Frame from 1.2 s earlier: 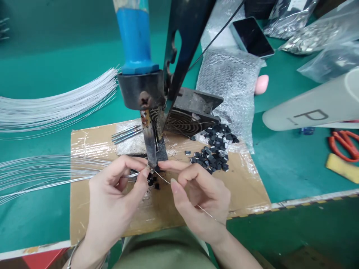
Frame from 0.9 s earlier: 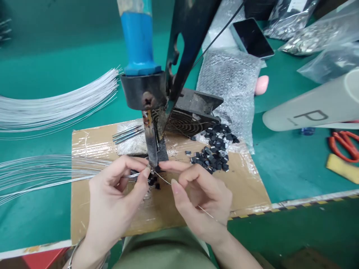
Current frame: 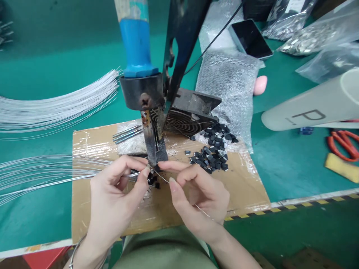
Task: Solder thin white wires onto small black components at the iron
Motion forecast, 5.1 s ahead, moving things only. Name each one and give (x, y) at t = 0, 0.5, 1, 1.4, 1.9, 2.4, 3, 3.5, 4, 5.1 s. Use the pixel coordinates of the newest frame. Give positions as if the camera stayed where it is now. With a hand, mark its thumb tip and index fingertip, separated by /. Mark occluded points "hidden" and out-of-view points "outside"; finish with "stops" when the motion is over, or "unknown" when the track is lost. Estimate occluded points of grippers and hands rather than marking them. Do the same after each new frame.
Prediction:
thin silver solder wire: (181, 193) (180, 193) (178, 192) (179, 193) (178, 192) (179, 193) (179, 195) (179, 198) (179, 198) (179, 201)
right hand: (169, 184)/(175, 194) (168, 184)/(174, 195) (167, 183)/(173, 195) (167, 183)/(173, 195) (166, 183)/(172, 194) (166, 183)/(171, 193) (166, 183)/(171, 194) (166, 184)/(169, 195) (166, 183)/(168, 192) (164, 182)/(166, 192)

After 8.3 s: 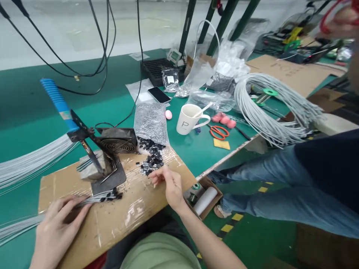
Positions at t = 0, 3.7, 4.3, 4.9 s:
thin silver solder wire: (164, 176) (171, 174) (166, 175) (141, 194)
thin white wire pair: hidden (16, 178) (6, 183) (10, 233)
left hand: (84, 205)/(83, 200) (54, 162)/(51, 158) (32, 156)/(36, 158) (42, 235)/(35, 249)
right hand: (164, 165)/(149, 177) (168, 168)/(168, 179) (163, 171)/(163, 182) (130, 196)/(132, 208)

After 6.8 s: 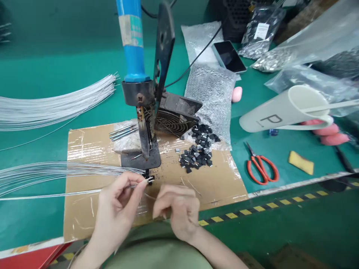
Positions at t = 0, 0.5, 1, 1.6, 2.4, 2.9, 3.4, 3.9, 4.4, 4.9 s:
thin silver solder wire: (163, 204) (178, 187) (177, 187) (178, 185) (181, 182) (181, 183) (181, 183) (179, 188) (181, 190) (178, 185)
thin white wire pair: (76, 194) (74, 194) (75, 193) (74, 192) (73, 196) (74, 197) (73, 199) (72, 201) (72, 201) (71, 198)
right hand: (173, 192)/(155, 219) (154, 183)/(149, 185) (152, 183)/(151, 187) (154, 183)/(152, 189) (155, 181)/(154, 189) (155, 181)/(154, 189) (155, 181)/(153, 187) (151, 184)/(148, 183) (152, 185)/(150, 186) (152, 185)/(153, 190)

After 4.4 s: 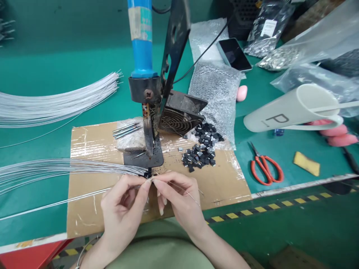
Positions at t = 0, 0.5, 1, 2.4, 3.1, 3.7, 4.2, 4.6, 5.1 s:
thin silver solder wire: (184, 188) (182, 183) (182, 183) (202, 172) (203, 181) (189, 185) (184, 187) (184, 187) (182, 192)
thin white wire pair: (76, 198) (75, 195) (76, 195) (76, 202) (76, 198) (78, 194) (80, 190) (80, 189) (78, 184)
small black component: (181, 149) (181, 149) (181, 149) (178, 150) (169, 166) (155, 174) (152, 177) (152, 176) (150, 171)
left hand: (147, 183)/(147, 188) (147, 185)/(149, 192) (147, 183)/(148, 189) (147, 181)/(147, 180) (145, 179)/(144, 180) (149, 179)/(147, 184) (149, 181)/(149, 188) (149, 181)/(149, 186) (148, 174)/(146, 178)
right hand: (155, 183)/(153, 184) (155, 184)/(156, 188) (158, 180)/(154, 184) (182, 148)/(182, 150) (172, 168)/(170, 167) (158, 174)/(157, 176) (154, 176)/(153, 179) (157, 174)/(153, 177) (177, 179)/(179, 196)

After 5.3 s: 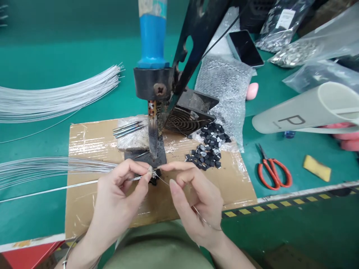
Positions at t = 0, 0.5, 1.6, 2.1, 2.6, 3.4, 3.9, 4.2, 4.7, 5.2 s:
thin silver solder wire: (184, 197) (181, 188) stops
thin white wire pair: (76, 185) (78, 177) (77, 172) (75, 173) stops
small black component: (154, 173) (151, 164) (151, 159) (151, 160) stops
left hand: (151, 175)/(150, 180) (149, 167)/(146, 170) (149, 164)/(149, 167) (149, 164)/(148, 168) (150, 164)/(148, 167) (150, 164)/(149, 168) stops
right hand: (173, 185)/(176, 196) (166, 177)/(172, 187) (167, 176)/(173, 185) (167, 176)/(173, 186) (167, 174)/(172, 183) stops

